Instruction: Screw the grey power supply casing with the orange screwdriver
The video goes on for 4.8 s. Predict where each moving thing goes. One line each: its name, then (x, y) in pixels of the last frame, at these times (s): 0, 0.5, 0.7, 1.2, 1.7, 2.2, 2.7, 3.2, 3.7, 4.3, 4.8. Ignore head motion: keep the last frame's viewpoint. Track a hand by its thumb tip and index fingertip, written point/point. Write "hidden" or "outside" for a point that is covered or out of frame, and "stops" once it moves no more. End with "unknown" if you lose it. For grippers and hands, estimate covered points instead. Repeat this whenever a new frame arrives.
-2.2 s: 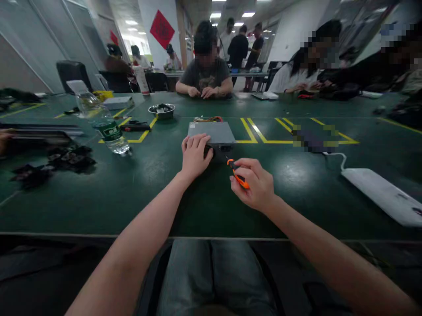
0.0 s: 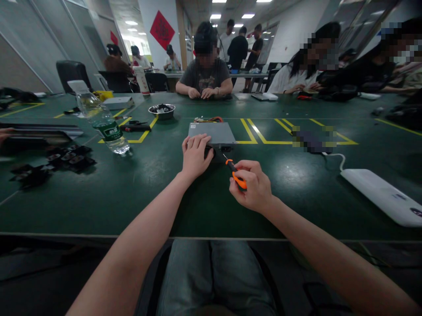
right hand: (232, 180)/(233, 176) (232, 179)/(229, 176) (233, 177)/(228, 176) (234, 178)/(230, 172) (231, 178)/(231, 177) (235, 177)/(232, 173) (231, 181)/(228, 176) (229, 182)/(228, 178) (232, 180)/(232, 175) (230, 182)/(230, 179) (226, 186)/(226, 184)

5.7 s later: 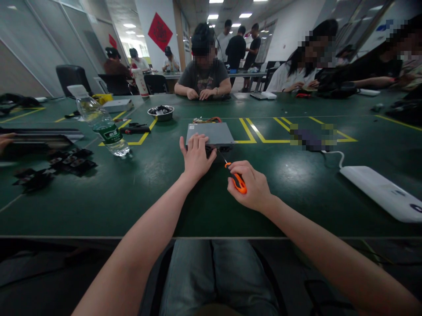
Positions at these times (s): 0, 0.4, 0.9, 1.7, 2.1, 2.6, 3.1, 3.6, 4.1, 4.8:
orange and black screwdriver: (232, 172) (234, 171) (233, 172) (228, 175) (237, 174) (245, 170) (245, 170) (245, 169) (244, 169) (237, 171)
right hand: (230, 180)/(229, 175) (230, 177)/(233, 170) (228, 180)/(229, 169) (227, 185)/(225, 181) (235, 181)/(234, 179) (243, 177)/(241, 174) (242, 176)/(242, 174) (242, 174)/(245, 172) (244, 177)/(243, 175) (231, 178)/(234, 175)

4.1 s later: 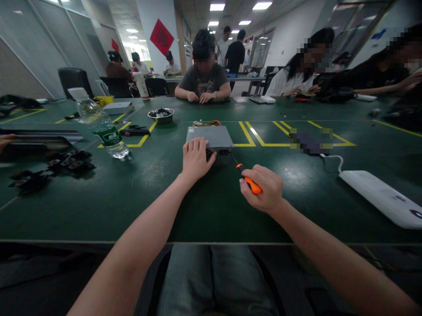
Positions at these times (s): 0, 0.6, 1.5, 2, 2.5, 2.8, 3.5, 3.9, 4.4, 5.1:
left hand: (214, 153)/(209, 144) (211, 153)/(206, 144) (211, 153)/(206, 144) (210, 152)/(208, 144) (200, 145)/(205, 145) (207, 148)/(206, 143) (212, 156)/(210, 143) stops
right hand: (243, 181)/(242, 179) (230, 182)/(233, 179) (237, 181)/(237, 177) (238, 178)/(236, 177) (237, 179)/(237, 176) (239, 178)/(241, 174) (240, 177)/(242, 172) (240, 176)/(237, 173) (236, 179)/(238, 174) (238, 177)/(238, 173)

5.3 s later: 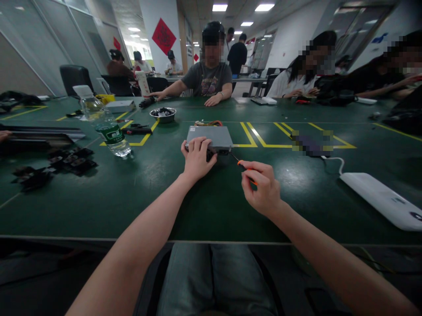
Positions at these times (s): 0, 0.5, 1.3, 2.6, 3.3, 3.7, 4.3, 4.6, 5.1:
orange and black screwdriver: (243, 169) (244, 169) (243, 171) (227, 173) (227, 172) (227, 171) (226, 173) (231, 166) (233, 165)
right hand: (243, 177)/(242, 173) (241, 177)/(243, 172) (241, 177)/(244, 172) (228, 187)/(222, 186) (227, 185)/(220, 184) (228, 183)/(221, 183) (226, 186)/(220, 185) (225, 179)/(223, 173) (231, 168)/(235, 164)

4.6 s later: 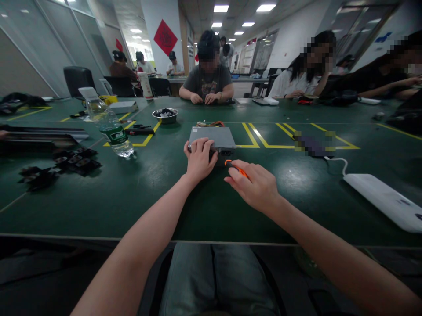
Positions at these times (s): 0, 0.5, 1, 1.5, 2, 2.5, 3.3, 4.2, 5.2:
orange and black screwdriver: (234, 167) (236, 166) (234, 171) (223, 176) (230, 173) (231, 175) (230, 175) (231, 175) (245, 175)
right hand: (228, 180)/(226, 173) (235, 169)/(238, 164) (231, 176)/(235, 172) (218, 182)/(221, 179) (227, 180)/(229, 176) (225, 179)/(230, 174) (226, 181)/(228, 177) (228, 181)/(228, 177) (244, 179)/(244, 174)

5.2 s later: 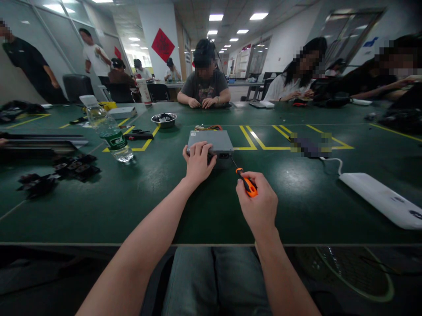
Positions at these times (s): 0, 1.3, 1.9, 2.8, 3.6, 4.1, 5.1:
right hand: (241, 181)/(242, 176) (241, 184)/(239, 178) (241, 182)/(246, 182) (237, 188)/(233, 189) (241, 185)/(238, 185) stops

